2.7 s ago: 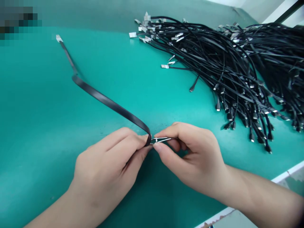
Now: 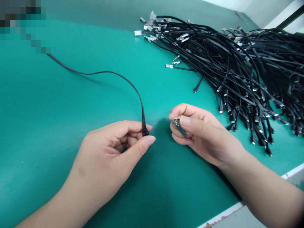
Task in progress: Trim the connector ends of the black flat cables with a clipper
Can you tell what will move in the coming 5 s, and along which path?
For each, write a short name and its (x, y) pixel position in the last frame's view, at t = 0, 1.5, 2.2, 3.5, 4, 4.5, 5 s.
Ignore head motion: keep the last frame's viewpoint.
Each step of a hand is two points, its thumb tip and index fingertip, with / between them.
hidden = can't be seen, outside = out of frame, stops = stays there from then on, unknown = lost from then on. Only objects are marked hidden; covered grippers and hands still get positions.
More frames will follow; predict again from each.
black flat USB cable: (105, 72) (102, 71) (90, 82) (89, 93) (89, 92) (103, 75) (106, 74)
silver nail clipper: (180, 126) (162, 137) (160, 138) (161, 140) (162, 138) (177, 131) (188, 115)
left hand: (151, 137)/(152, 132) (146, 137)/(152, 145) (147, 136)/(145, 145) (149, 137)/(148, 145) (148, 138)/(148, 146) (156, 142)/(157, 148) (156, 142)/(157, 139)
right hand: (172, 120)/(172, 121) (164, 145)/(158, 135) (160, 142)/(155, 141) (159, 145)/(167, 154) (162, 142)/(164, 149) (159, 139)/(170, 139) (171, 117)/(178, 121)

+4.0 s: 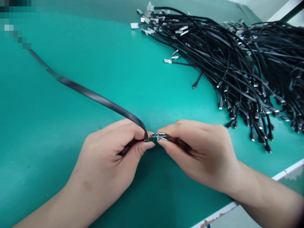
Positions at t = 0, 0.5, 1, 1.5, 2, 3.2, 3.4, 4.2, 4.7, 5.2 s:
black flat USB cable: (81, 89) (95, 70) (99, 69) (69, 61) (71, 66) (96, 63) (96, 64) (99, 61) stops
silver nail clipper: (161, 137) (177, 130) (188, 113) (174, 115) (167, 121) (159, 135) stops
left hand: (147, 137)/(146, 146) (155, 141)/(156, 148) (154, 142)/(156, 138) (150, 134)/(138, 115) (151, 135)/(143, 119) (151, 141)/(156, 121) (151, 141)/(156, 120) (152, 141)/(156, 121) (151, 142)/(156, 122) (148, 142)/(157, 123)
right hand: (161, 141)/(164, 149) (158, 139)/(170, 138) (170, 116)/(178, 119) (167, 125)/(166, 113) (162, 130)/(161, 122) (167, 141)/(160, 134) (167, 142)/(160, 134) (169, 142)/(160, 133) (171, 141)/(160, 135) (169, 143)/(160, 133)

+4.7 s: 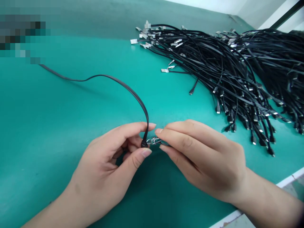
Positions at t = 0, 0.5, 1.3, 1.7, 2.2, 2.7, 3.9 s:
black flat USB cable: (102, 75) (103, 76) (103, 75) (103, 75) (104, 76) (104, 75) (91, 81)
silver nail clipper: (157, 141) (156, 142) (156, 142) (156, 142) (156, 142) (159, 141) (175, 152)
left hand: (149, 147)/(152, 128) (146, 147)/(154, 129) (146, 147)/(154, 128) (145, 147)/(153, 128) (147, 147)/(153, 128) (147, 146)/(153, 127) (152, 145)/(146, 131)
right hand: (166, 145)/(156, 140) (165, 147)/(156, 138) (166, 149)/(157, 139) (166, 148)/(157, 139) (166, 149)/(157, 140) (170, 146)/(160, 141) (157, 151)/(144, 141)

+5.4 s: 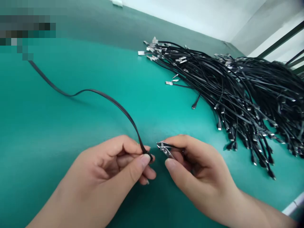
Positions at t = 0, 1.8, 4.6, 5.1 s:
silver nail clipper: (166, 149) (160, 157) (162, 161) (162, 161)
right hand: (163, 159)/(155, 154) (163, 174)/(155, 155) (163, 171)/(171, 182) (163, 172)/(172, 184)

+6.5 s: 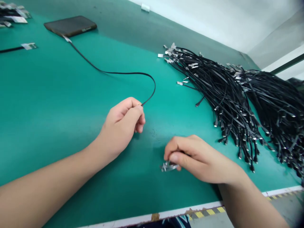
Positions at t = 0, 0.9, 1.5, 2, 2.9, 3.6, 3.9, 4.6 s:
black flat USB cable: (119, 73) (117, 73) (120, 74) (129, 66) (137, 70) (140, 68) (138, 69) (130, 74)
silver nail clipper: (169, 167) (161, 173) (169, 132) (171, 125) (166, 129) (171, 125) (171, 121) (169, 127)
left hand: (141, 109)/(141, 119) (146, 110)/(144, 118) (158, 122)/(158, 122) (155, 122)/(157, 119) (158, 121)/(154, 120) (160, 121)/(152, 122) (158, 123)/(153, 124) (157, 126)/(156, 127)
right hand: (165, 158)/(166, 164) (160, 171)/(161, 175) (177, 124)/(165, 125) (172, 132)/(168, 118) (168, 140)/(160, 116) (170, 137)/(167, 117) (173, 131)/(171, 116) (174, 133)/(170, 122)

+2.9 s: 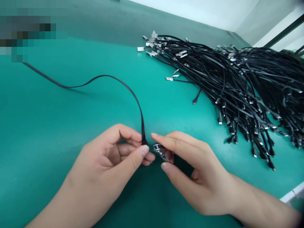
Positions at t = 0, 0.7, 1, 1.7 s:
black flat USB cable: (97, 77) (99, 74) (99, 75) (88, 86)
silver nail clipper: (161, 153) (167, 147) (166, 140) (164, 151)
left hand: (149, 143)/(143, 144) (151, 143)/(139, 147) (149, 145)/(141, 149) (149, 149)/(148, 151)
right hand: (167, 167)/(149, 138) (169, 161)/(159, 139) (172, 153)/(165, 136) (174, 157)/(165, 145)

